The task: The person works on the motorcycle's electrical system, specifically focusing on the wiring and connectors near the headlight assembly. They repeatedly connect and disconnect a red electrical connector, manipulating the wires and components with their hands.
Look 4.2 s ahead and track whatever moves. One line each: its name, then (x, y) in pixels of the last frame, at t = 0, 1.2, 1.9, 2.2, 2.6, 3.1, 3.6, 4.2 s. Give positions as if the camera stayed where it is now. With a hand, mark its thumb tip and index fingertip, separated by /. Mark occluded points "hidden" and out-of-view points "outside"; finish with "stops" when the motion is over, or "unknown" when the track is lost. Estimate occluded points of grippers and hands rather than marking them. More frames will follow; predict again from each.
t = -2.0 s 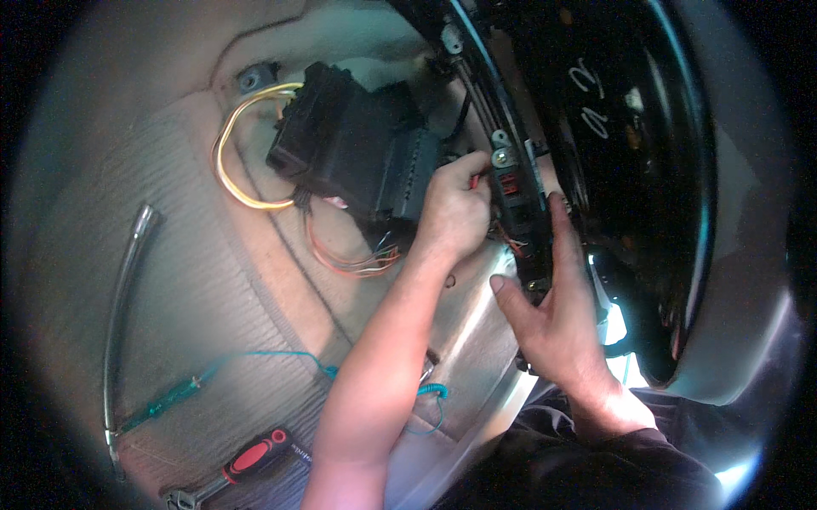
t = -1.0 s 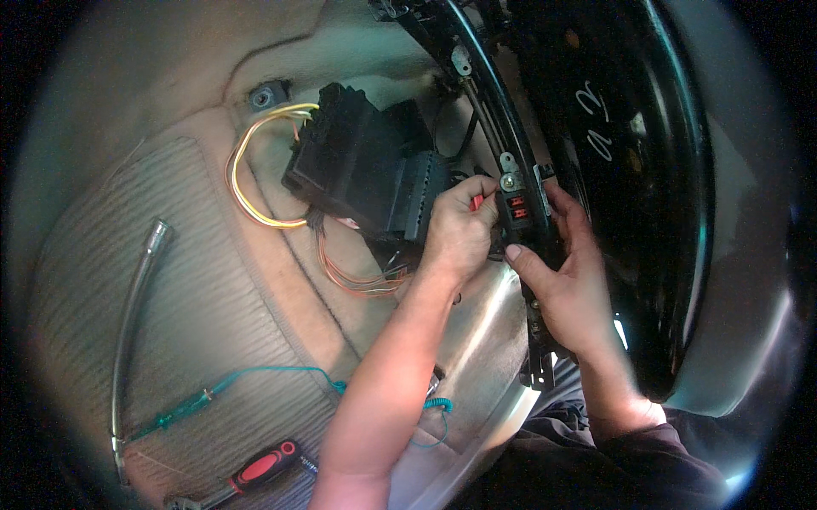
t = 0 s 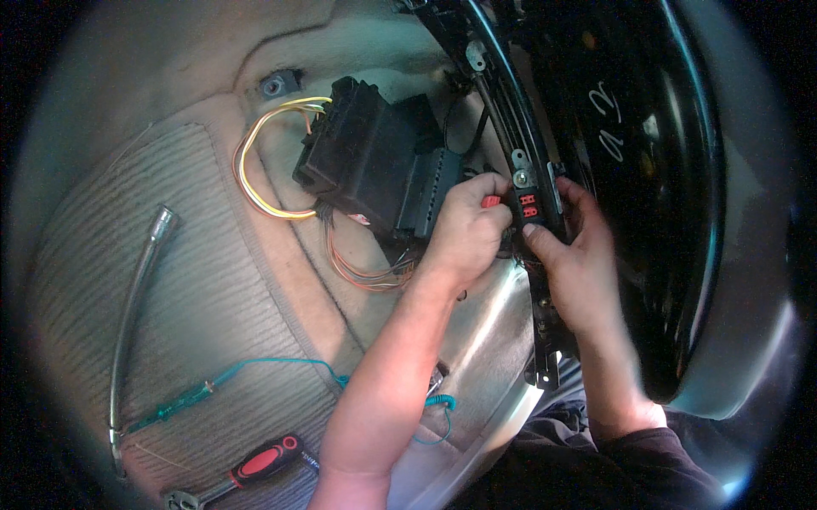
red electrical connector plug: (492, 201) (486, 190) (498, 211) (500, 200) (516, 189) (529, 194) (526, 201) (527, 202)
left hand: (509, 211)/(519, 201) (503, 200)/(481, 169) (494, 231)/(507, 194) (499, 217)/(505, 182) (512, 194)/(518, 176) (522, 192)/(521, 186) (520, 196)/(519, 186) (528, 213)/(528, 189)
right hand: (535, 230)/(555, 185) (540, 222)/(560, 175) (536, 213)/(560, 175) (535, 214)/(557, 175) (535, 215)/(556, 175) (535, 214)/(556, 173) (530, 214)/(553, 174) (536, 220)/(556, 173)

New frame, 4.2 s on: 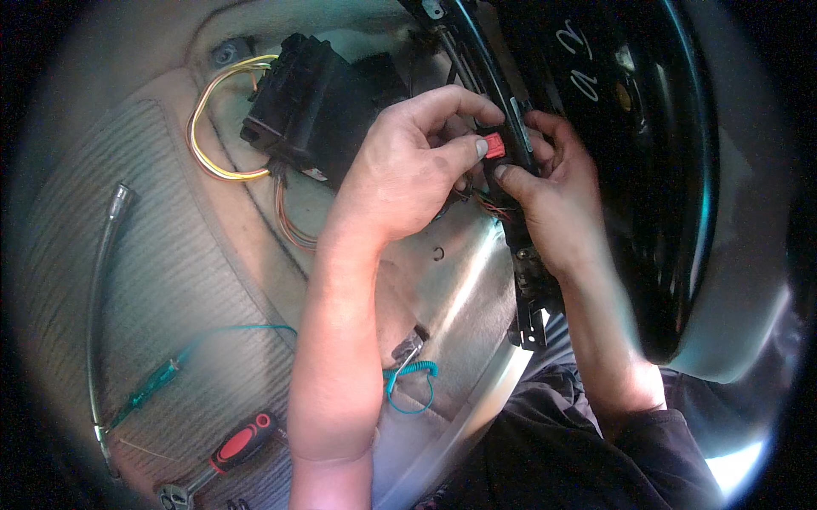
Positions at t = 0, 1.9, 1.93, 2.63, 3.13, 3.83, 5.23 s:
red electrical connector plug: (493, 145) hidden hidden (462, 146) hidden hidden hidden
left hand: (494, 156)/(493, 132) (461, 135)/(464, 131) (467, 141)/(471, 135) (476, 142)/(470, 139) (478, 145)/(478, 140) (485, 142)/(486, 136) (473, 134)/(476, 131)
right hand: (505, 165)/(525, 117) (498, 147)/(521, 118) (498, 147)/(522, 119) (511, 151)/(538, 119) (503, 149)/(534, 117) (514, 160)/(546, 115) (517, 178)/(540, 121)

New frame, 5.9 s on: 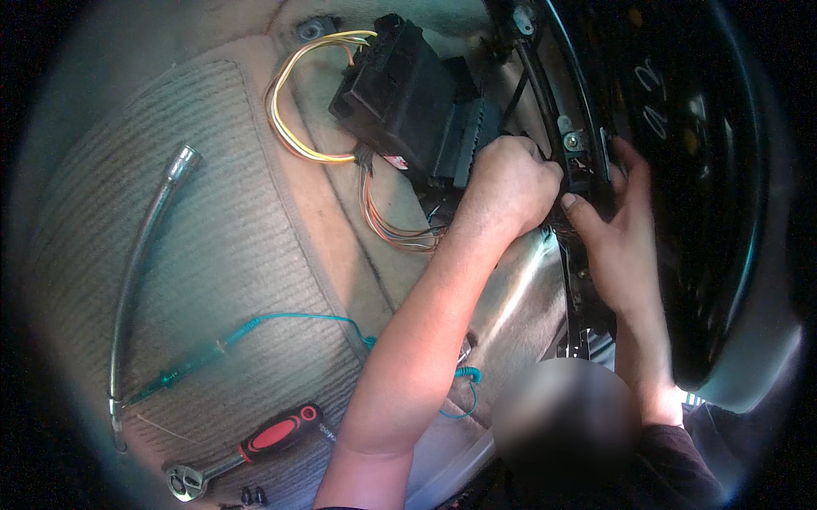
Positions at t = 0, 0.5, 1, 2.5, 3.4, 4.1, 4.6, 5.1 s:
left hand: (545, 168)/(534, 173) (543, 163)/(536, 154) (551, 186)/(549, 185) (557, 168)/(560, 158) (555, 168)/(558, 154) (554, 166)/(564, 153) (554, 161)/(564, 143) (556, 163)/(560, 148)
right hand: (573, 202)/(609, 143) (574, 214)/(614, 150) (586, 187)/(604, 147) (603, 173)/(599, 140) (619, 163)/(594, 154) (616, 161)/(594, 157) (625, 160)/(599, 149) (632, 157)/(605, 149)

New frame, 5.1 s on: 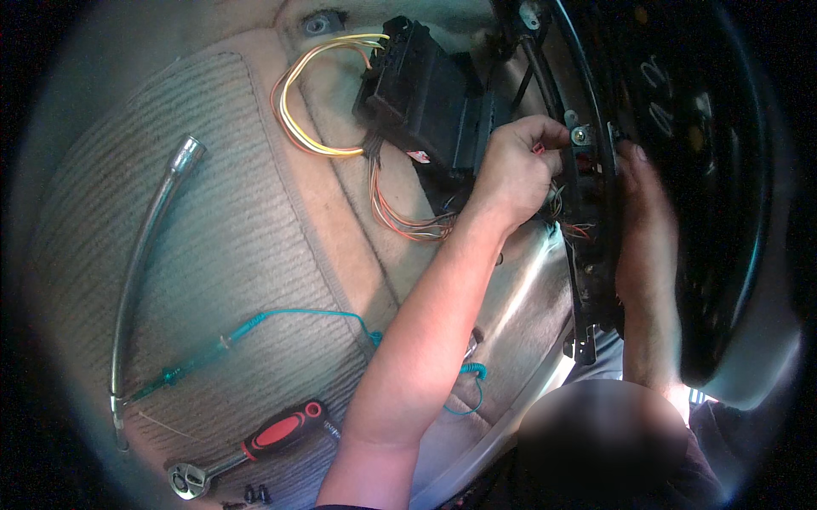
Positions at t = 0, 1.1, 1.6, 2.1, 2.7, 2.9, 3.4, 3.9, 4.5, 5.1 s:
left hand: (564, 158)/(568, 144) (560, 152)/(564, 143) (565, 158)/(569, 151) (561, 155)/(567, 145) (568, 167)/(583, 151) (562, 156)/(575, 144) (566, 155)/(569, 149) (566, 160)/(575, 158) (550, 166)/(566, 156) (552, 161)/(566, 155)
right hand: (640, 153)/(612, 145) (638, 150)/(610, 147) (637, 142)/(609, 138) (641, 142)/(610, 141) (640, 141)/(610, 147) (633, 137)/(610, 145) (645, 139)/(611, 138) (646, 147)/(615, 137) (520, 414)/(514, 397) (525, 401)/(511, 387)

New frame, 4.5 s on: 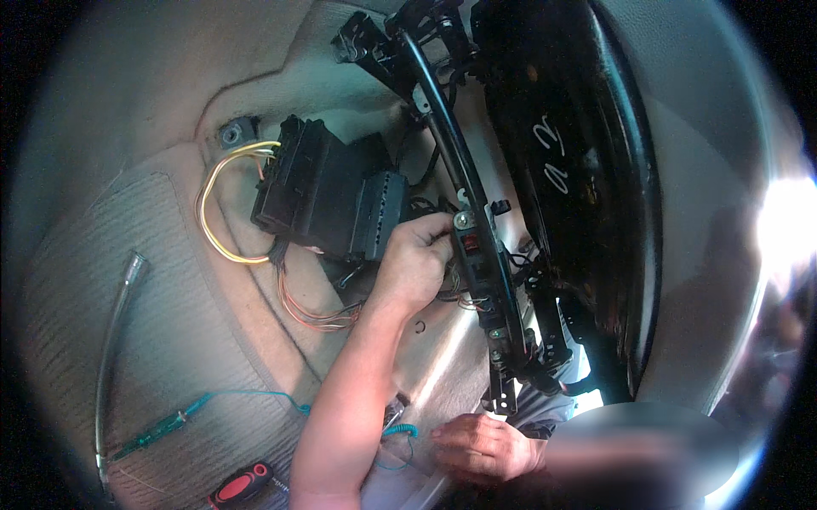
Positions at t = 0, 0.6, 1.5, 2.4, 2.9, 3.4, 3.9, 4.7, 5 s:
left hand: (452, 242)/(469, 230) (454, 238)/(468, 229) (465, 242)/(476, 229) (456, 237)/(466, 223) (469, 242)/(478, 228) (462, 236)/(468, 224) (462, 236)/(470, 227) (457, 234)/(469, 224) (466, 238)/(479, 225)
right hand: (457, 464)/(444, 451) (466, 451)/(449, 440) stops

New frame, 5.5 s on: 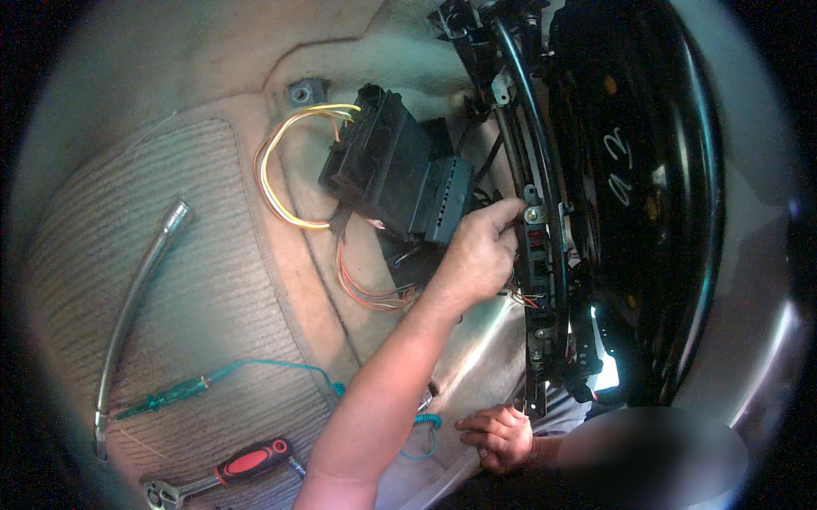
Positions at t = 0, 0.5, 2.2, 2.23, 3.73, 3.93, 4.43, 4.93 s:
left hand: (519, 226)/(528, 214) (517, 229)/(523, 223) (510, 243)/(524, 231) (513, 243)/(525, 233) (459, 269)/(460, 263) (500, 254)/(501, 242) (516, 229)/(516, 209) (519, 251)/(515, 224)
right hand: (485, 447)/(466, 437) (484, 449)/(466, 438) (544, 284)/(572, 245) (541, 281)/(566, 242) (537, 257)/(523, 236) (545, 260)/(534, 234) (537, 262)/(527, 232) (538, 265)/(530, 228)

